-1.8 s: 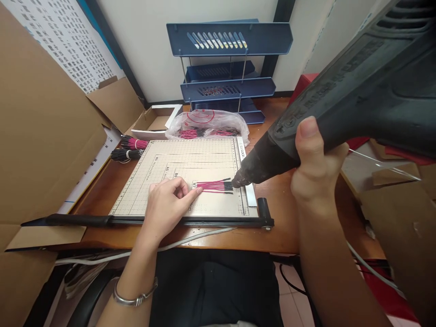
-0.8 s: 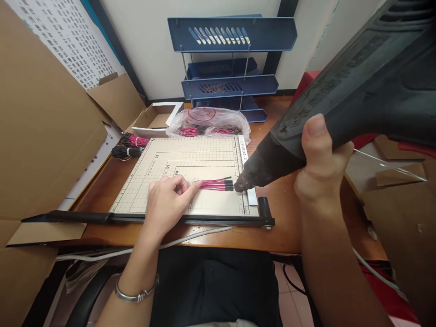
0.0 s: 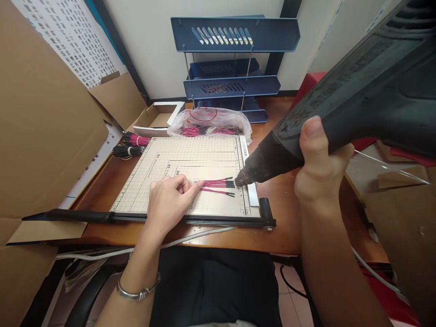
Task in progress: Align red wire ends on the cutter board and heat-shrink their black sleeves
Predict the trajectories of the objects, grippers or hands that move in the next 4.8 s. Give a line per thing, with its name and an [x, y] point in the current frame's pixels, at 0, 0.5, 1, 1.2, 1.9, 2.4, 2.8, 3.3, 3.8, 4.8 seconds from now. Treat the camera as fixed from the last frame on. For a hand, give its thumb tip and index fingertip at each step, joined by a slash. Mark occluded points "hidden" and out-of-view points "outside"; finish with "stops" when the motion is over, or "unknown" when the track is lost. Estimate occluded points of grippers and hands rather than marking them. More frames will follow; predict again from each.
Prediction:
black heat gun: [368, 89] [367, 90] [369, 89] [368, 91] [369, 91] [368, 93] [370, 95] [366, 98] [347, 98] [343, 84]
left hand: [201, 183]/[183, 198] [203, 185]/[182, 198] [203, 183]/[182, 198] [202, 181]/[182, 197] [192, 177]/[175, 195] [204, 181]/[179, 195] [187, 176]/[182, 194] [199, 177]/[184, 194] [203, 179]/[184, 194] [182, 178]/[159, 192]
right hand: [305, 122]/[300, 110] [303, 121]/[300, 110] [301, 121]/[301, 108] [301, 122]/[301, 108] [299, 123]/[304, 107] [302, 121]/[301, 108] [317, 120]/[306, 107] [330, 121]/[314, 106] [329, 108]/[297, 109] [324, 116]/[296, 102]

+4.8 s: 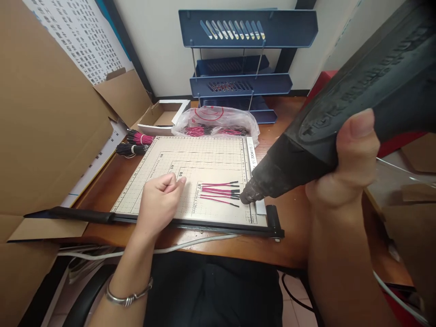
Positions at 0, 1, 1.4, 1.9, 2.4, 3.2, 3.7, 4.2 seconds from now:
black heat gun: [388, 82] [390, 84] [399, 92] outside [422, 86] outside [332, 106] [317, 113]
left hand: [185, 180]/[162, 195] [200, 183]/[176, 197] [200, 183]/[177, 197] [198, 185]/[172, 197] [197, 185]/[169, 199] [195, 184]/[171, 198] unknown
right hand: [359, 121]/[320, 103] [332, 112]/[317, 102] [341, 112]/[328, 99] [365, 146]/[334, 143] [343, 108]/[325, 108] [338, 107]/[329, 105] [435, 62]/[346, 91] [358, 110]/[312, 86]

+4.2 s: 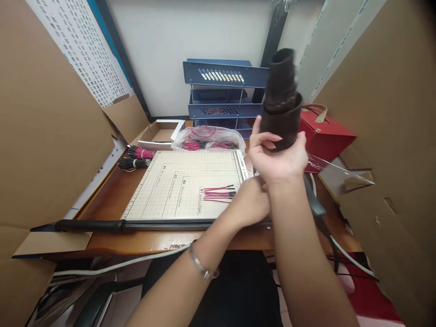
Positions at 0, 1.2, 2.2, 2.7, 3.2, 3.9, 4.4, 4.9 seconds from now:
black heat gun: [283, 132] [299, 135] [292, 144] stops
left hand: [277, 190]/[280, 196] [218, 193]/[214, 203] [216, 193]/[212, 199] [214, 194]/[215, 196] stops
right hand: [304, 130]/[277, 117] [301, 152]/[283, 137] [223, 195]/[228, 195] [226, 193]/[229, 197] [227, 192]/[230, 196] [225, 195]/[229, 198] [226, 195]/[229, 198] [228, 196]/[228, 193]

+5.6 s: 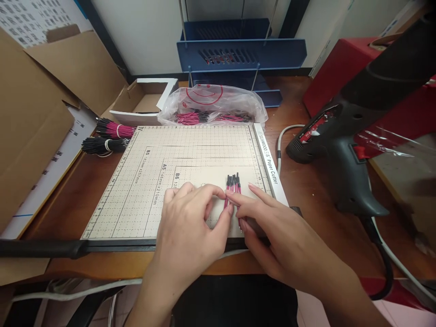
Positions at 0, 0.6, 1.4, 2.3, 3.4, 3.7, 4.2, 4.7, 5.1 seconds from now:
bunch of red wires with black sleeves: [234, 194] [233, 200] [235, 201] [236, 200] [230, 194] [217, 192] [218, 188] [217, 190] [222, 188]
left hand: [223, 205]/[225, 204] [232, 203]/[222, 204] [234, 203]/[221, 202] [226, 201]/[222, 203] [237, 205]/[224, 200] [209, 199]/[210, 197] [205, 189]/[209, 194] [211, 197]/[214, 193] [215, 195]/[220, 199]
right hand: [250, 227]/[228, 218] [246, 204]/[250, 196] [278, 196]/[267, 196] [252, 207]/[249, 206] [255, 206]/[239, 202] [259, 195]/[251, 190] [253, 190]/[246, 180] [253, 190]/[250, 188] [246, 192]/[245, 199]

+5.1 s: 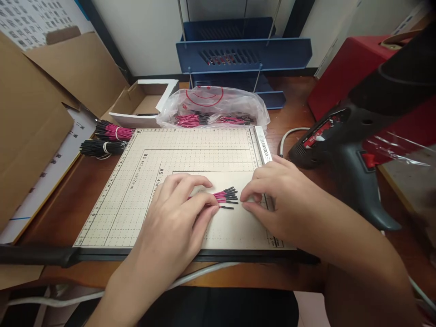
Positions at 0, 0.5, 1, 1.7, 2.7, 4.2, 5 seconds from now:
single red wire with black sleeve: [218, 207] [225, 208] [229, 209] [230, 209] [224, 211] [218, 210] [218, 210]
left hand: [212, 204]/[217, 207] [220, 210]/[225, 212] [234, 209]/[240, 227] [227, 212]/[230, 223] [220, 211]/[225, 216] [218, 207]/[218, 197] [218, 207]/[215, 198]
right hand: [245, 200]/[244, 208] [234, 207]/[229, 218] [228, 216]/[229, 211] [232, 218]/[232, 213] [241, 204]/[236, 214] [251, 185]/[243, 190] [247, 192]/[238, 202]

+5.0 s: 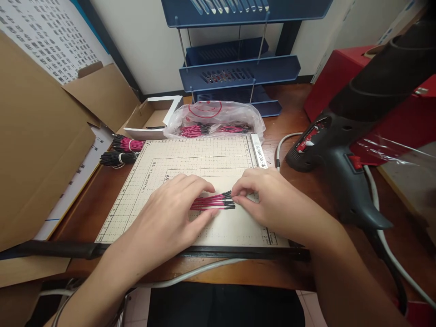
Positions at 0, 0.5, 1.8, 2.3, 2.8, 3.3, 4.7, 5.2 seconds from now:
bunch of red wires with black sleeves: [213, 202] [188, 199] stops
single red wire with black sleeve: hidden [218, 191] [221, 211] [216, 217] [218, 208] [213, 209] [200, 208] [221, 230]
left hand: [215, 208]/[213, 200] [222, 195]/[226, 196] [223, 210]/[232, 231] [222, 200]/[240, 242] [215, 202]/[229, 236] [208, 208]/[223, 238] [199, 205]/[217, 195] [211, 197]/[225, 194]
right hand: [243, 194]/[235, 203] [239, 184]/[235, 190] [224, 178]/[225, 193] [208, 203]/[206, 208] [211, 189]/[227, 228] [208, 191]/[225, 230] [197, 238]/[198, 249] [208, 248]/[210, 264]

